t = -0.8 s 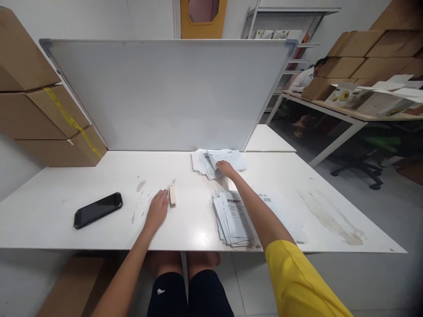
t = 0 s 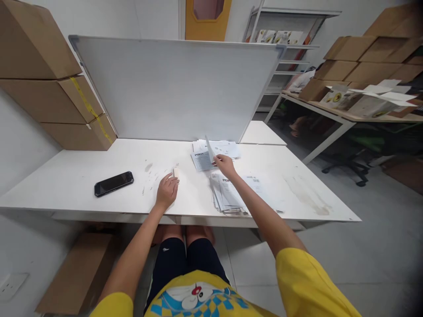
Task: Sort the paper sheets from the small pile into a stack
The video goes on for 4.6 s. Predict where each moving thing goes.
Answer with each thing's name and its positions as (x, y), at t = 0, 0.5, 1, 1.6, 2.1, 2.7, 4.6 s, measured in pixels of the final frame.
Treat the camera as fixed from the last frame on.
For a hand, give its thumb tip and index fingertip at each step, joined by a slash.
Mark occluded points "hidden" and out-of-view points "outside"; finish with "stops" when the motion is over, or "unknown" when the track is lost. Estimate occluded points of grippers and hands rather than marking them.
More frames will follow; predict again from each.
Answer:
PONY printed form set: (211, 151) (172, 184) (186, 187) (188, 202) (188, 192) (192, 193) (240, 187)
left hand: (178, 183)/(182, 180) (168, 196)/(169, 188) (166, 191)/(167, 187) (159, 207)/(158, 198) (171, 190)/(175, 181) (176, 189)/(181, 179) (205, 179)/(203, 174)
right hand: (211, 159)/(212, 164) (194, 203)/(196, 188) (208, 191)/(208, 188) (208, 203)/(206, 199) (202, 191)/(199, 187) (203, 192)/(200, 186) unknown

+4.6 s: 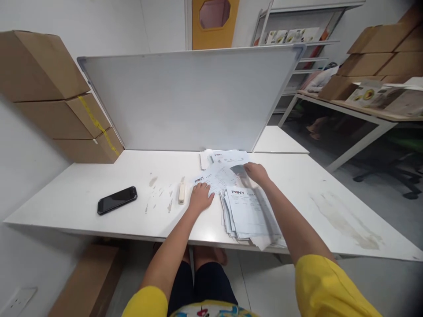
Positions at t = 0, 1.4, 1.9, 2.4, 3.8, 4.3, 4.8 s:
Testing Report paper set: (221, 174) (179, 244) (185, 223) (183, 220) (243, 212) (257, 209) (264, 213)
left hand: (214, 194)/(212, 188) (168, 246)/(166, 238) (165, 217)/(164, 211) (158, 219)/(153, 210) (200, 211)/(200, 195) (234, 224)/(233, 206) (228, 216)/(229, 204)

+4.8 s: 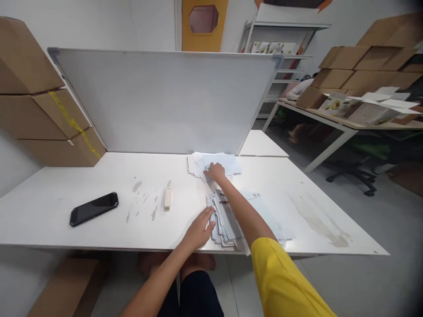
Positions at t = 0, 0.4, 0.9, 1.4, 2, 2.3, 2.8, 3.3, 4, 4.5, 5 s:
pale blue sheet set with blank back: (221, 164) (216, 163) (196, 222) (184, 237) (171, 244) (170, 231) (170, 229) (172, 229) (173, 225) (171, 228) (229, 256)
left hand: (215, 222)/(216, 209) (213, 215)/(214, 206) (171, 236)/(168, 237) (156, 251)/(153, 243) (159, 247)/(156, 235) (154, 231)/(150, 222) (145, 229)/(143, 230) (148, 220)/(149, 212) (152, 216)/(153, 209) (149, 218)/(152, 209) (143, 215)/(145, 210)
right hand: (207, 170)/(212, 166) (231, 165)/(228, 165) (222, 234)/(222, 235) (217, 254)/(212, 251) (196, 258)/(205, 234) (196, 224)/(197, 213) (196, 230)/(195, 224) (196, 229)/(198, 213) (175, 220)/(168, 205) (167, 225)/(167, 207) (240, 254)/(239, 237)

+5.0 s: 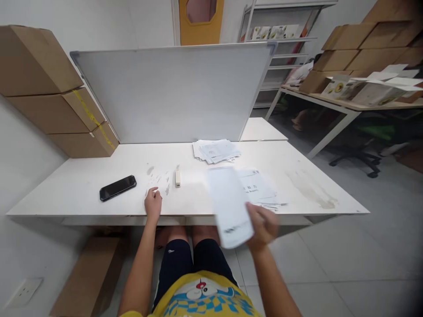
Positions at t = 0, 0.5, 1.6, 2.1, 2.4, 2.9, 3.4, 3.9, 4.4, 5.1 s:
pale blue sheet set with blank back: (229, 207) (241, 186) stops
red-stamped table form set: hidden (219, 149) (220, 151) (213, 151) (184, 196) (176, 211) (181, 201) (184, 193) (189, 189) (184, 197)
left hand: (157, 192)/(158, 188) (161, 193)/(161, 189) (165, 194)/(165, 191) (166, 194)/(166, 191) (171, 208)/(174, 203) (166, 223)/(168, 220) (159, 217)/(162, 216) (157, 205)/(159, 210) (124, 197)/(126, 196) (164, 199)/(163, 195)
right hand: (240, 214)/(239, 200) (237, 184)/(234, 176) (216, 161)/(220, 154) (220, 157)/(222, 152) (186, 215)/(182, 199) (192, 219)/(193, 205) (201, 198)/(201, 195) (206, 198)/(204, 196) (208, 197)/(208, 197) (204, 201)/(205, 197)

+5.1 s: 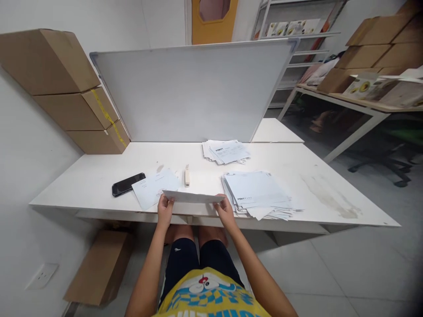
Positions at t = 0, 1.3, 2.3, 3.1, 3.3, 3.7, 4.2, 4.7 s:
red-stamped table form set: (194, 196) (192, 198) (191, 191) (189, 198) (201, 214) (268, 179) (256, 186) (261, 188)
pale sheet with red stamp: (156, 188) (156, 188) (156, 188) (156, 188) (156, 188) (158, 183) (158, 183) (164, 192)
left hand: (174, 197)/(173, 193) (169, 200)/(170, 195) (172, 196)/(172, 192) (170, 205)/(171, 201) (166, 210)/(169, 208) (174, 193)/(169, 184) (174, 193)/(169, 186) (176, 194)/(171, 189)
right hand: (214, 202)/(214, 198) (214, 201)/(213, 191) (192, 188)/(186, 180) (189, 215)/(184, 204) (206, 231)/(194, 216) (259, 204)/(248, 190) (252, 194)/(244, 185) (226, 158)/(227, 156)

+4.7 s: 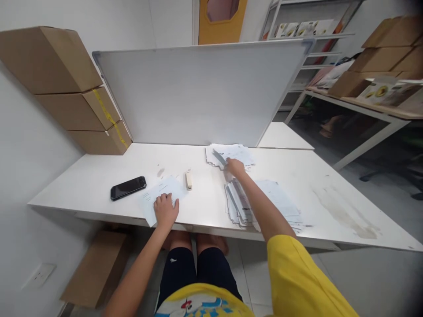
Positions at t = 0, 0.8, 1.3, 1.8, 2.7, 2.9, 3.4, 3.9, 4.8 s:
pale sheet with red stamp: (163, 198) (168, 223) hidden hidden hidden hidden hidden hidden hidden
PONY printed form set: (230, 158) (199, 222) (193, 228) (194, 229) (192, 196) (191, 184) (193, 196) (198, 203) (198, 197)
left hand: (176, 200)/(171, 194) (191, 242)/(193, 235) (190, 253)/(203, 251) (173, 232)/(173, 226) (169, 196)/(167, 188) (165, 189)/(162, 180) (173, 195)/(170, 189) (188, 190)/(188, 178) (189, 193)/(192, 182)
right hand: (230, 164)/(230, 161) (179, 254)/(174, 230) (206, 227)/(199, 217) (209, 225)/(201, 220) (221, 198)/(219, 197) (220, 191)/(217, 186) (215, 201)/(212, 198) (217, 202)/(213, 190) (213, 199)/(213, 188)

